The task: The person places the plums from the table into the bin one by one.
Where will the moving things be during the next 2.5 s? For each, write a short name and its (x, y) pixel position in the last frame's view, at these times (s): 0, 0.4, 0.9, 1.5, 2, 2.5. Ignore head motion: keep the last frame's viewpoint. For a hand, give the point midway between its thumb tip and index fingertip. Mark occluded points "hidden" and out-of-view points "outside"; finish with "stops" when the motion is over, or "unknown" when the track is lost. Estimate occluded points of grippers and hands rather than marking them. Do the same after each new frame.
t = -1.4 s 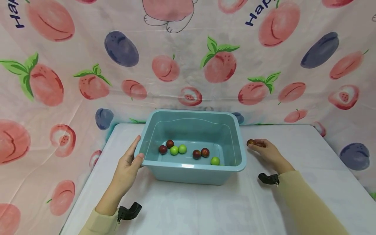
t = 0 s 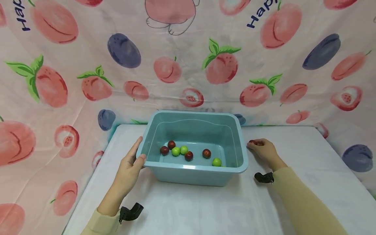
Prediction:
dark red plum: (253, 142) (259, 133) (244, 111) (211, 114) (198, 126) (196, 139)
right hand: (252, 143) (258, 133) (242, 112) (211, 115) (198, 128) (197, 139)

